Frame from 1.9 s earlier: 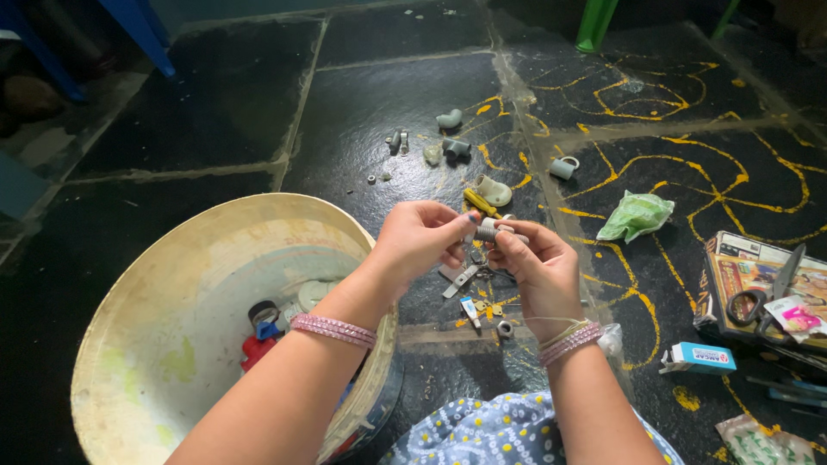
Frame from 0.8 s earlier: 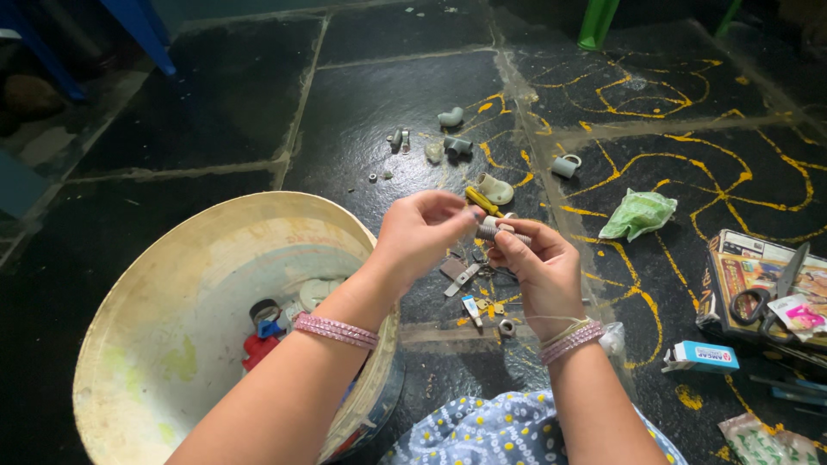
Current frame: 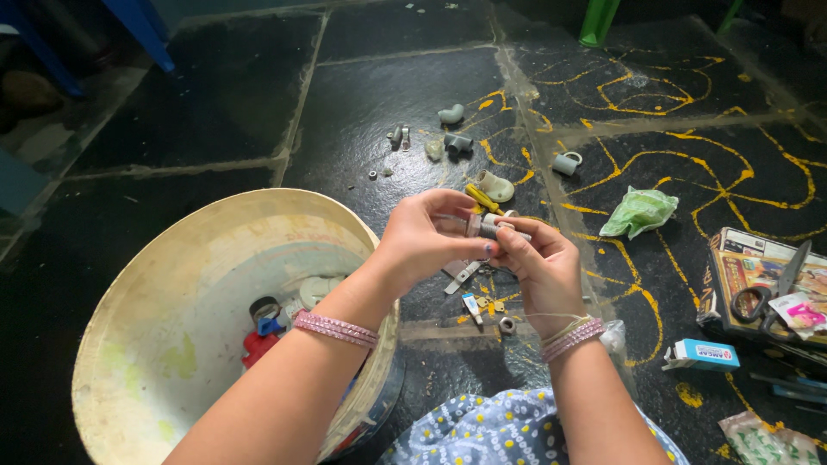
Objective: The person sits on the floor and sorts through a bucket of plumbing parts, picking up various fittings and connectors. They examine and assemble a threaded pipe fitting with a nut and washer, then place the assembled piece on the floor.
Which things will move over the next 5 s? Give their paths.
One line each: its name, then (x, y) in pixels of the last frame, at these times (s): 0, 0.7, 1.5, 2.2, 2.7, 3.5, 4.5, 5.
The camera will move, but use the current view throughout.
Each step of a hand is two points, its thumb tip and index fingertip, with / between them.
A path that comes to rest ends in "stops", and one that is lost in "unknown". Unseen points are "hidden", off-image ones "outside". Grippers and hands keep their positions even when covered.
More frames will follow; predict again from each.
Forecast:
left hand: (482, 236)/(478, 214) (468, 227)/(475, 207) (477, 211)/(481, 222) (486, 239)/(489, 213) (483, 214)/(482, 235) (465, 217)/(474, 221) stops
right hand: (508, 232)/(501, 219) (485, 247)/(488, 220) (513, 227)/(496, 225) (523, 219)/(500, 253) (515, 221)/(497, 253) (486, 248)/(495, 222) (479, 250)/(491, 219) (479, 248)/(488, 219)

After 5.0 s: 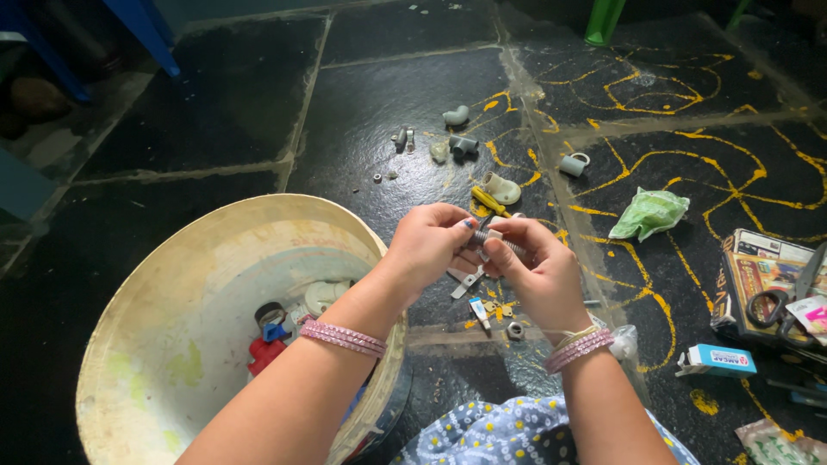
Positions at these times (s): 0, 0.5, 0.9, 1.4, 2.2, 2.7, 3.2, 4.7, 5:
right hand: (485, 253)/(494, 223) (487, 256)/(498, 222) (484, 252)/(495, 224) (498, 239)/(500, 222) (493, 247)/(502, 217) (486, 252)/(496, 223) (489, 248)/(487, 225) (481, 261)/(490, 229) (481, 258)/(486, 231)

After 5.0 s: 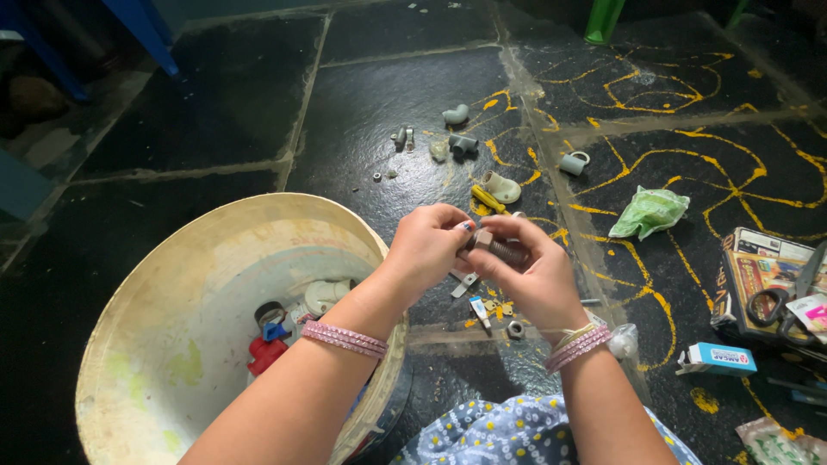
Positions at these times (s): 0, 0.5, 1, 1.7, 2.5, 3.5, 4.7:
large threaded metal bolt: (498, 248) (496, 251) (480, 245) (494, 251) stops
right hand: (481, 258)/(486, 230) (483, 261)/(485, 232) (494, 243)/(481, 249) (479, 255)/(480, 238) (474, 261)/(485, 224) (473, 259)/(481, 230) (470, 260)/(488, 235)

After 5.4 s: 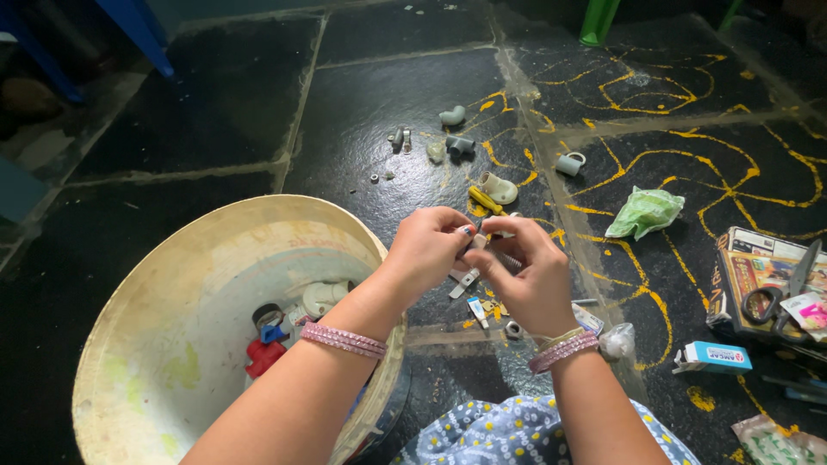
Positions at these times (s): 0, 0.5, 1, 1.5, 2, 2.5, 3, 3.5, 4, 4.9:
left hand: (472, 227)/(477, 230) (472, 229)/(477, 230) (473, 228)/(477, 229) (471, 227)/(476, 231) (472, 228)/(475, 230) (471, 228)/(474, 230) (472, 229)/(477, 231) (475, 228)/(480, 234) (490, 238)/(485, 234) (481, 230)/(476, 231)
right hand: (472, 252)/(488, 229) (473, 254)/(483, 236) (473, 257)/(482, 236) (469, 257)/(481, 234) (468, 261)/(482, 232) (467, 260)/(483, 231) (466, 261)/(482, 232) (470, 258)/(480, 233) (475, 257)/(482, 232) (510, 339)/(525, 311)

